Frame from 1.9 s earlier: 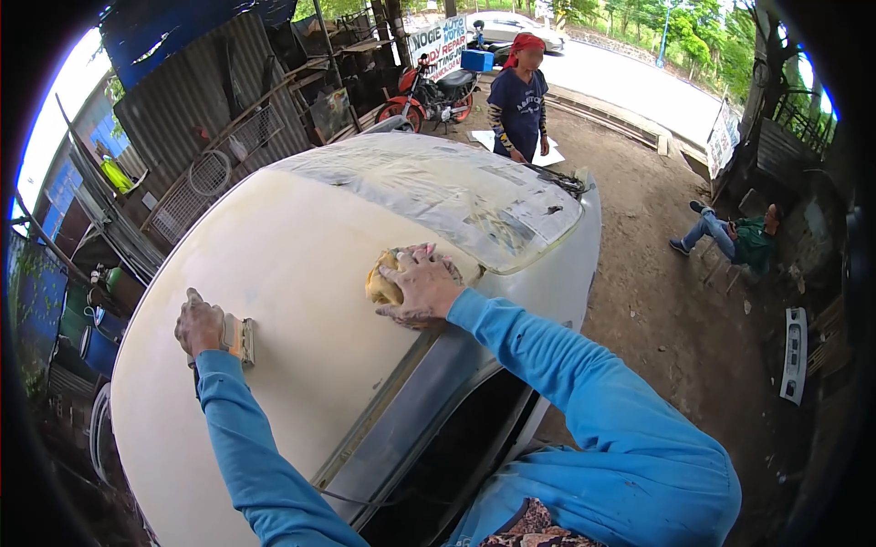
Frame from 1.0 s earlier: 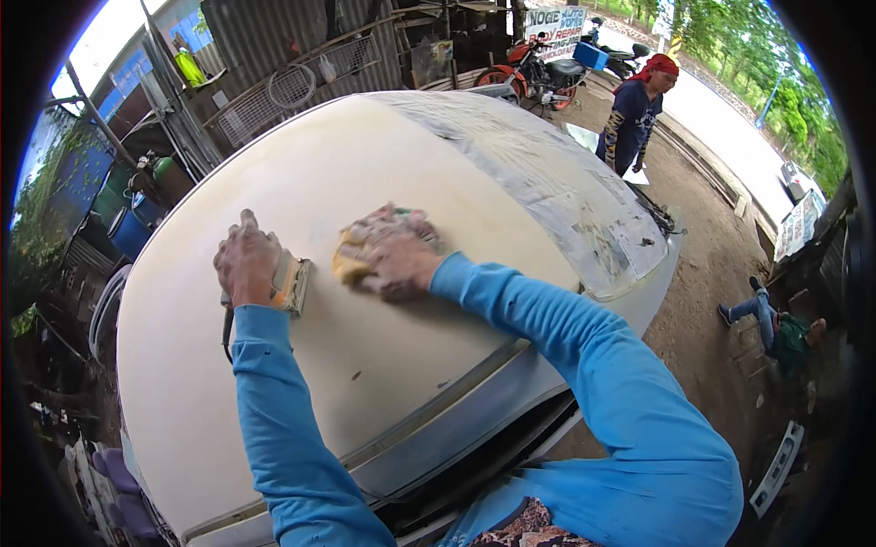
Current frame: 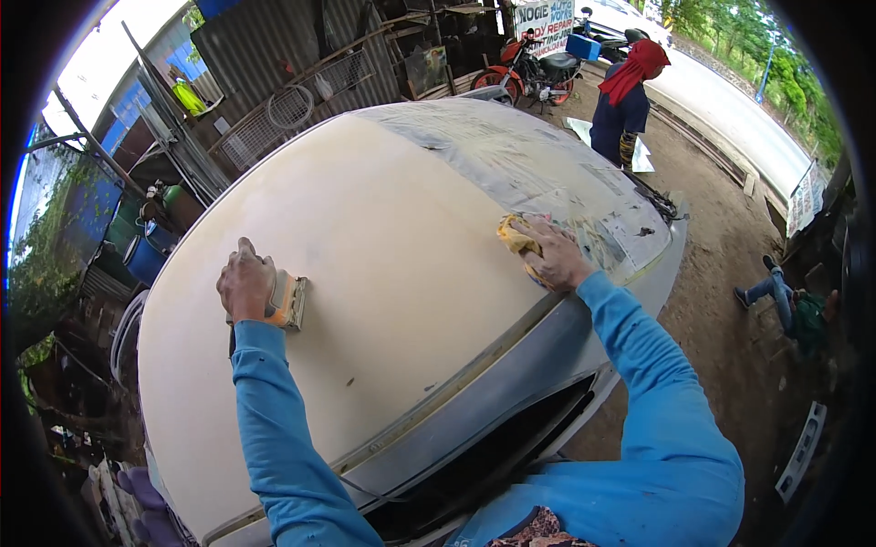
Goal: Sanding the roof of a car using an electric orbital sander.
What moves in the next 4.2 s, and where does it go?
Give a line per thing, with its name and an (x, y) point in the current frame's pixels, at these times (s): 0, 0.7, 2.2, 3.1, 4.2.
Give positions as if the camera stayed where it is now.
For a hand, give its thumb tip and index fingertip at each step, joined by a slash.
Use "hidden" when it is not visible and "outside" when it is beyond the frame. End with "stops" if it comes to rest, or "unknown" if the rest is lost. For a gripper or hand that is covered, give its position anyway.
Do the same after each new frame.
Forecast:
yellow and patterned rag: (531, 242) (344, 438) (539, 209) stops
right hand: (522, 255)/(514, 224) (329, 477)/(299, 453) (417, 241)/(418, 213) (421, 247)/(421, 226) (424, 246)/(424, 227)

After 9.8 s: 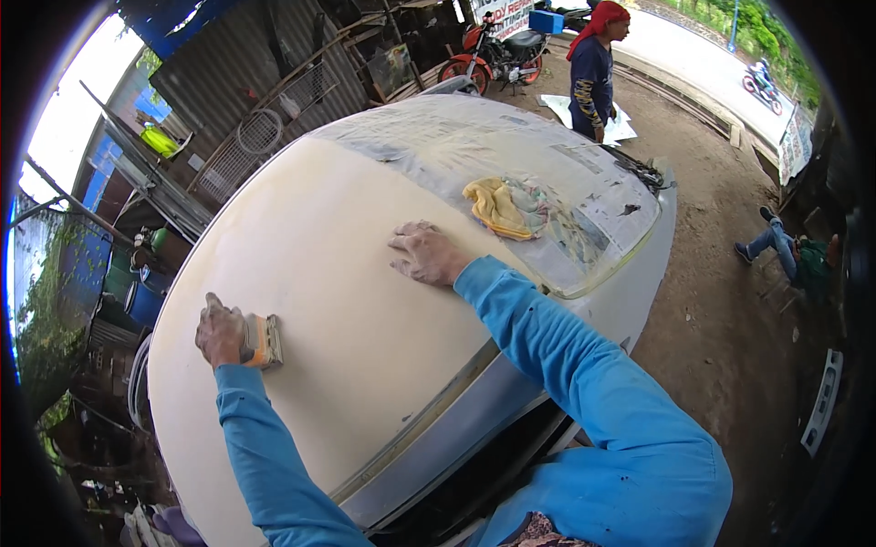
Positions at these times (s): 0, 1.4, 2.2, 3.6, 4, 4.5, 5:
orange electric sander: (259, 341) (344, 211) (279, 237) (309, 245) (360, 209) (225, 325) (204, 487)
left hand: (231, 310)/(218, 305) (328, 174)/(319, 164) (263, 206)/(254, 201) (289, 212)/(283, 203) (342, 171)/(340, 158) (205, 301)/(195, 300) (178, 474)/(166, 475)

